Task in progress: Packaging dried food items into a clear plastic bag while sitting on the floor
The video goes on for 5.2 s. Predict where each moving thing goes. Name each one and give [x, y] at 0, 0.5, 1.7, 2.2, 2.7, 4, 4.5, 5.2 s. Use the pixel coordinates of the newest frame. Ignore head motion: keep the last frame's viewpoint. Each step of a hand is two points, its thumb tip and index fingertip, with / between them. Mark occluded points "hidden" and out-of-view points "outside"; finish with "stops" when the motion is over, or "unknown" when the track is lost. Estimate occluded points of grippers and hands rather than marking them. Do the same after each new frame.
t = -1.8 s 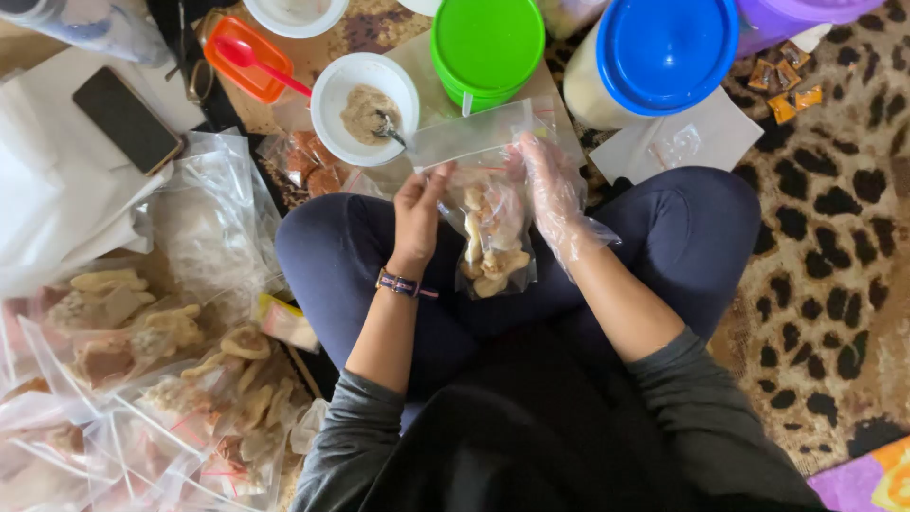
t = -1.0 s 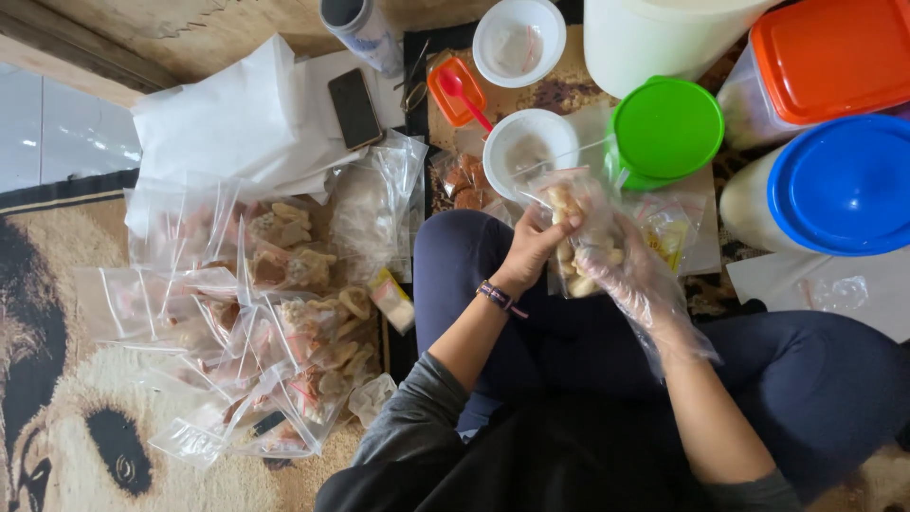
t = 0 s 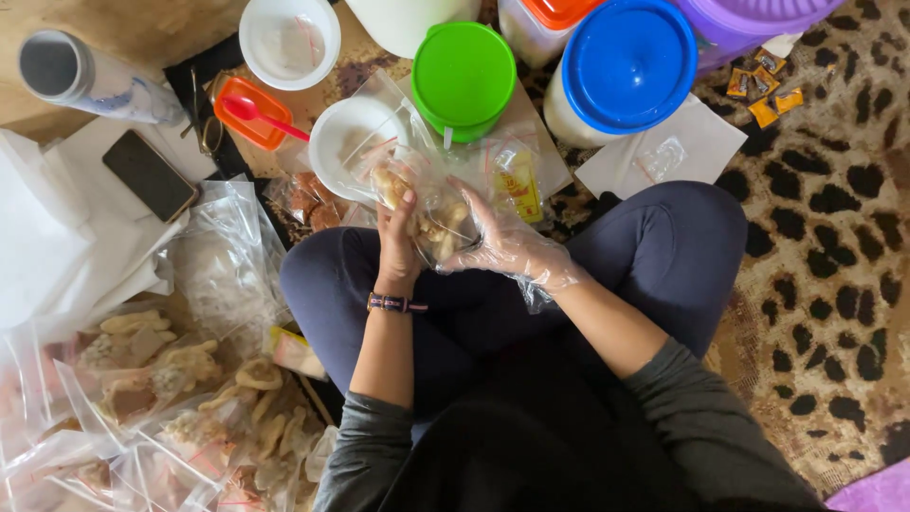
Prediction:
left hand: [413, 184]/[396, 169] [432, 202]/[402, 173] [430, 192]/[402, 172] [402, 190]/[391, 169] [420, 202]/[405, 178] stops
right hand: [438, 270]/[447, 167] [442, 272]/[452, 184] [438, 260]/[447, 178] [438, 265]/[447, 177] [439, 258]/[452, 186] [427, 257]/[443, 189] stops

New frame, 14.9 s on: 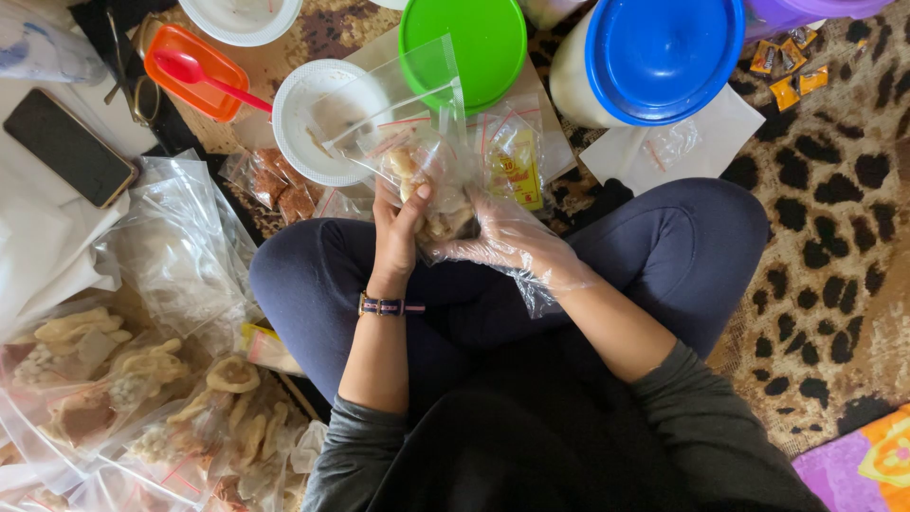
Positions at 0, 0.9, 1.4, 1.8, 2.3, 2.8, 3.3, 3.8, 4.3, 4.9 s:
clear zip bag of dried food: [418, 165] [419, 165] [418, 164] [419, 164] [420, 164] [421, 163] [421, 163] [419, 177] [421, 191] [417, 182]
left hand: [427, 187]/[404, 154] [427, 188]/[402, 154] [428, 185]/[404, 151] [428, 186]/[403, 152] [429, 186]/[404, 152] [430, 186]/[405, 153] [433, 184]/[410, 159] [426, 188]/[401, 160] [429, 198]/[402, 168] [431, 196]/[383, 160]

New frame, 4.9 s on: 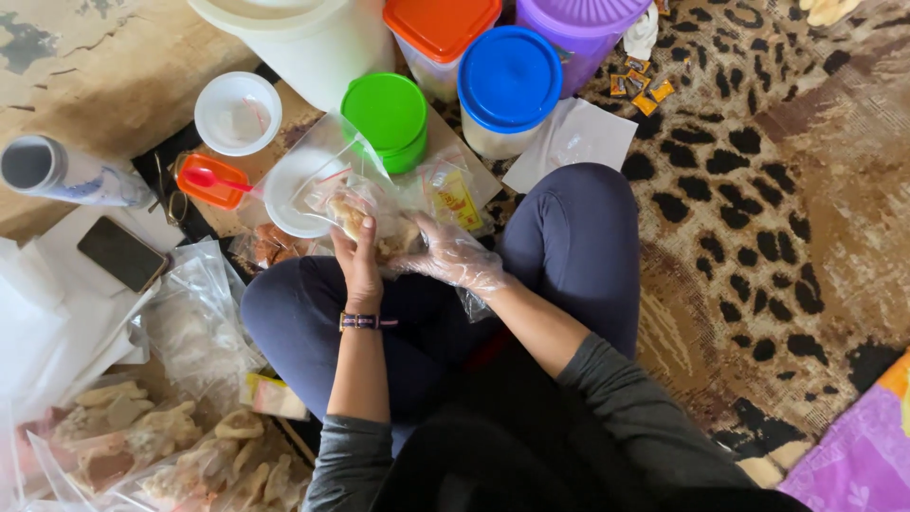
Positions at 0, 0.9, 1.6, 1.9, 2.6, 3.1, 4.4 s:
clear zip bag of dried food: [360, 203] [366, 213] [366, 218] [361, 223] [371, 218] stops
left hand: [373, 214]/[340, 203] [357, 217]/[324, 208] [343, 219]/[316, 197] [336, 216]/[324, 201] [361, 217]/[336, 195] [362, 205]/[342, 194] [361, 197]/[350, 191]
right hand: [382, 263]/[393, 210] [375, 238]/[383, 197] [379, 248]/[384, 198] [376, 255]/[384, 205] [378, 254]/[387, 211] [374, 247]/[385, 208] [369, 243]/[385, 211]

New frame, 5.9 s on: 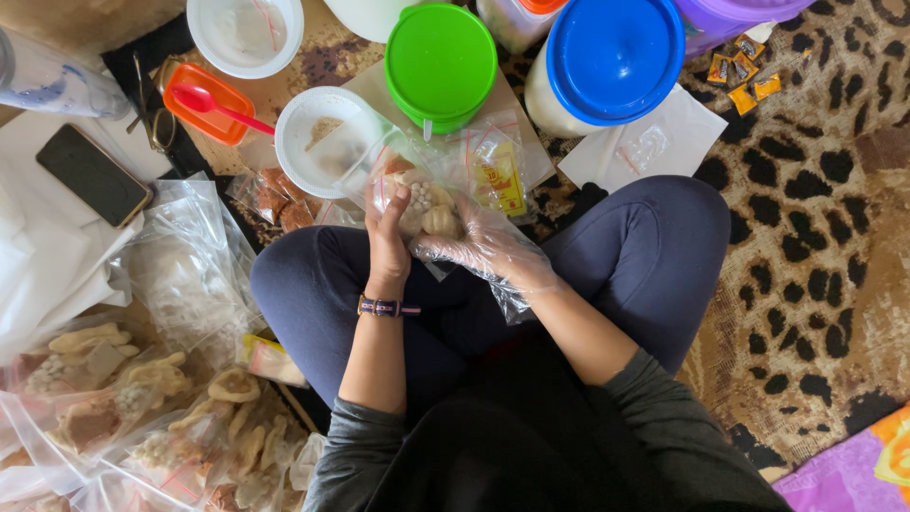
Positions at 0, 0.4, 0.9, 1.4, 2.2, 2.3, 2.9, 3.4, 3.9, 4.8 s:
left hand: [406, 180]/[386, 157] [404, 185]/[384, 160] [406, 180]/[378, 156] [406, 182]/[381, 158] [405, 182]/[381, 157] [404, 182]/[379, 157] [405, 182]/[382, 161] [411, 178]/[388, 168] [409, 173]/[384, 165] [405, 157]/[370, 157]

